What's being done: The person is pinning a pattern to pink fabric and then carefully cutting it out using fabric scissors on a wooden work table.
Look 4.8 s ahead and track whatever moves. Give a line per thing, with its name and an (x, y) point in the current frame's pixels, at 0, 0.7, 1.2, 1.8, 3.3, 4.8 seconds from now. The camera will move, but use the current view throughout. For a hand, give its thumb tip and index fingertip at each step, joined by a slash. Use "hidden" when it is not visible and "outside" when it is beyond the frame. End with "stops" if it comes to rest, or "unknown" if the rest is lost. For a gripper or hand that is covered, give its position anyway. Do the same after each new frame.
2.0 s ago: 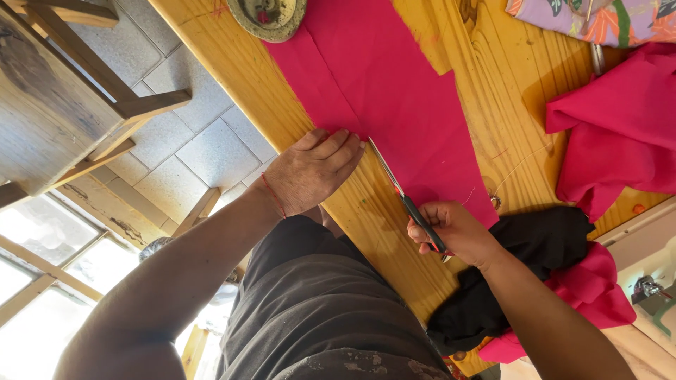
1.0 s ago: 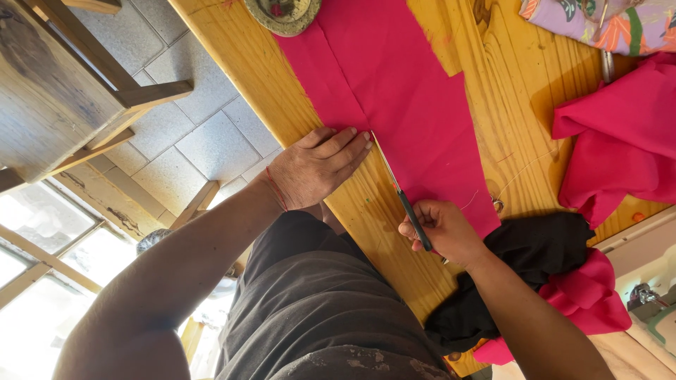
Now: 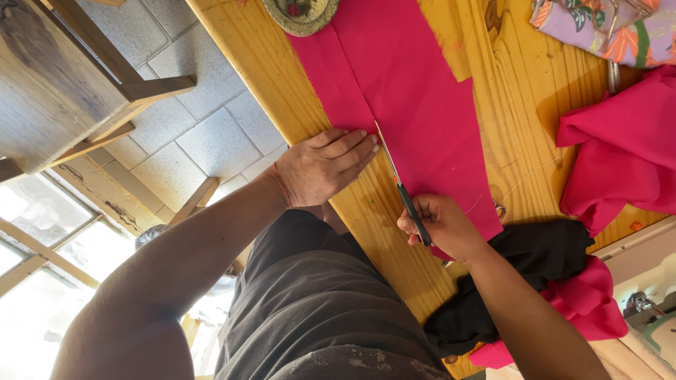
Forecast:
scissors with black and red handles: (401, 186) (401, 178) (409, 184) (400, 171) (395, 150) (376, 129)
right hand: (396, 220)/(402, 221) (399, 214)/(406, 213) (405, 218)/(411, 216) (398, 206)/(404, 206) (392, 187)/(399, 187) (375, 169)/(388, 174)

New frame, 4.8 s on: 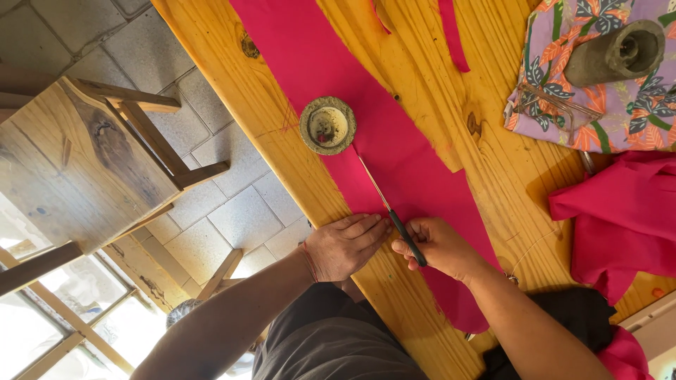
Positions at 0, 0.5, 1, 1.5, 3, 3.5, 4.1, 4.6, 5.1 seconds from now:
scissors with black and red handles: (390, 211) (387, 206) (385, 201) (383, 197) (454, 234) stops
short round concrete weight: (327, 126) (327, 126) (327, 126) (327, 126) (327, 126) (327, 131) (359, 3) outside outside
pink fabric pattern strip: (348, 175) (348, 175) (348, 175) (348, 175) (348, 175) (348, 175) (348, 175) (348, 175) (334, 165)
left hand: (378, 250)/(389, 234) (380, 249)/(389, 234) (378, 246)/(389, 231) (375, 248)/(387, 234) (384, 268)/(392, 245) (348, 169)/(337, 92) (359, 40)/outside (354, 65)/outside (316, 138)/(309, 124)
right hand: (391, 246)/(403, 249) (386, 241)/(399, 244) (384, 235)/(397, 237) (383, 231)/(397, 234) (466, 263)/(483, 246) (469, 262)/(480, 247) (403, 234)/(408, 214) (400, 229)/(401, 211) (391, 225)/(389, 210)

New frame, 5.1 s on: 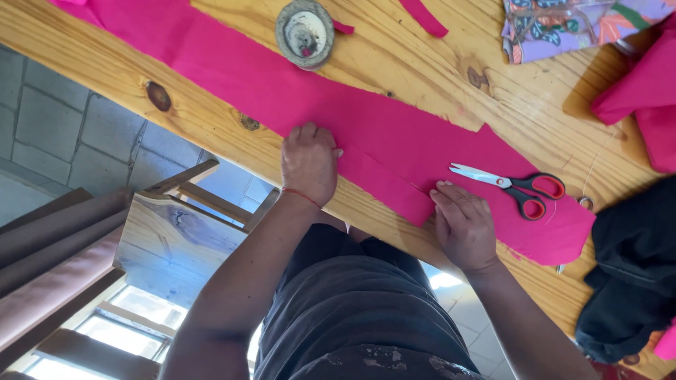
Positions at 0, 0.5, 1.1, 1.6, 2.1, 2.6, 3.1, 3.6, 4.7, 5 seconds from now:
pink fabric pattern strip: (364, 174) (345, 165) (245, 98) (245, 94) (252, 96) (256, 98) (259, 99) (262, 100) (252, 100) (259, 104)
left hand: (339, 156)/(327, 149) (317, 149)/(310, 143) (142, 35)/(146, 18) (140, 28)/(145, 6) (156, 37)/(152, 12) (157, 35)/(151, 11) (162, 40)/(152, 14) (163, 40)/(154, 14) (123, 22)/(115, 20) (177, 52)/(152, 48)
right hand: (438, 205)/(430, 194) (372, 206)/(377, 144) (345, 167)/(344, 129) (349, 157)/(355, 129) (350, 158)/(357, 127) (350, 157)/(360, 126) stops

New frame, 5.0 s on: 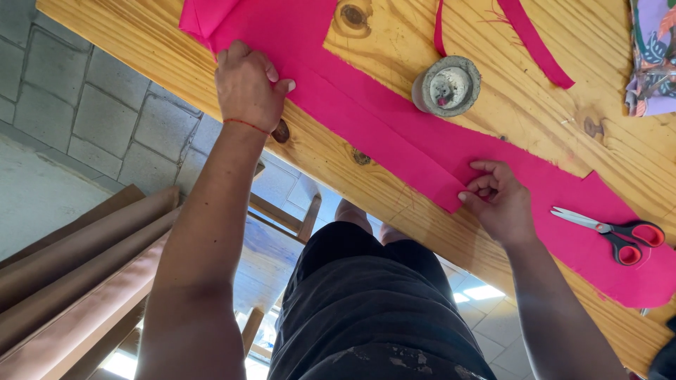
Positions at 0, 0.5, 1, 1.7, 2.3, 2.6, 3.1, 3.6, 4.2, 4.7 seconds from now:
left hand: (294, 85)/(275, 82) (291, 82)/(278, 83) (289, 84)/(277, 83) (288, 84)/(277, 83) (288, 83)/(278, 82) (288, 82)/(277, 82) (290, 82)/(279, 82) (290, 86)/(276, 84) (290, 88)/(276, 85) (275, 88)/(293, 85)

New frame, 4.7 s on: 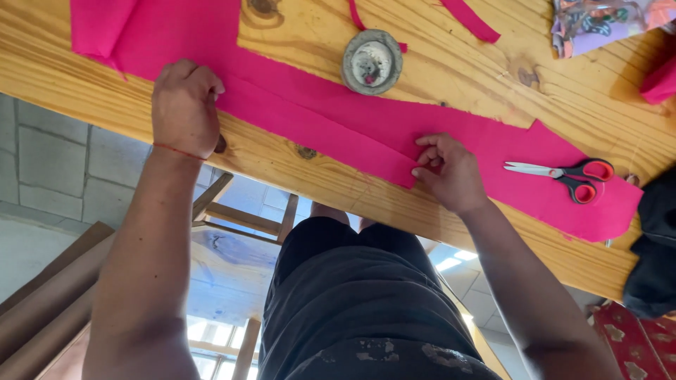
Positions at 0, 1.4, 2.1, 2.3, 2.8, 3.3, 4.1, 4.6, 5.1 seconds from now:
short round concrete weight: (372, 62) (372, 62) (372, 62) (372, 62) (367, 78) (353, 160) stops
tall concrete cylinder weight: hidden hidden hidden outside outside outside outside outside (270, 38)
left hand: (199, 99)/(217, 92) (286, 129)/(229, 93) (305, 137)/(230, 91) (307, 139)/(231, 90) (310, 136)/(230, 89) (307, 140)/(232, 91) (301, 142)/(232, 92) (278, 123)/(234, 96) (249, 127)/(233, 113)
right hand: (413, 172)/(418, 144) (420, 201)/(405, 189) (422, 193)/(412, 182) (427, 173)/(415, 163) (366, 112)/(383, 48) (359, 185)/(358, 129) (501, 63)/outside outside (286, 75)/outside

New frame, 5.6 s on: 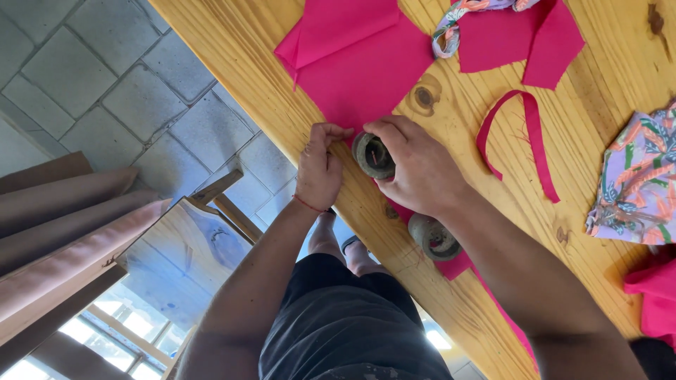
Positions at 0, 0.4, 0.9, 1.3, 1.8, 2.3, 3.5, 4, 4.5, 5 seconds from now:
scissors with black and red handles: (542, 308) (542, 308) (542, 308) (537, 306) (535, 302) (539, 304) (488, 299) (483, 293) stops
left hand: (330, 156)/(342, 133) (326, 161)/(338, 135) (464, 324)/(477, 297) (455, 307)/(460, 261) (460, 312)/(461, 263) (461, 307)/(460, 263) (469, 308)/(462, 263) stops
right hand: (379, 173)/(366, 127) (389, 195)/(394, 126) (539, 311)/(540, 305) (543, 324)/(549, 311) (551, 333)/(560, 316) (559, 333)/(567, 318) (500, 335)/(501, 329) (494, 328)/(494, 322) stops

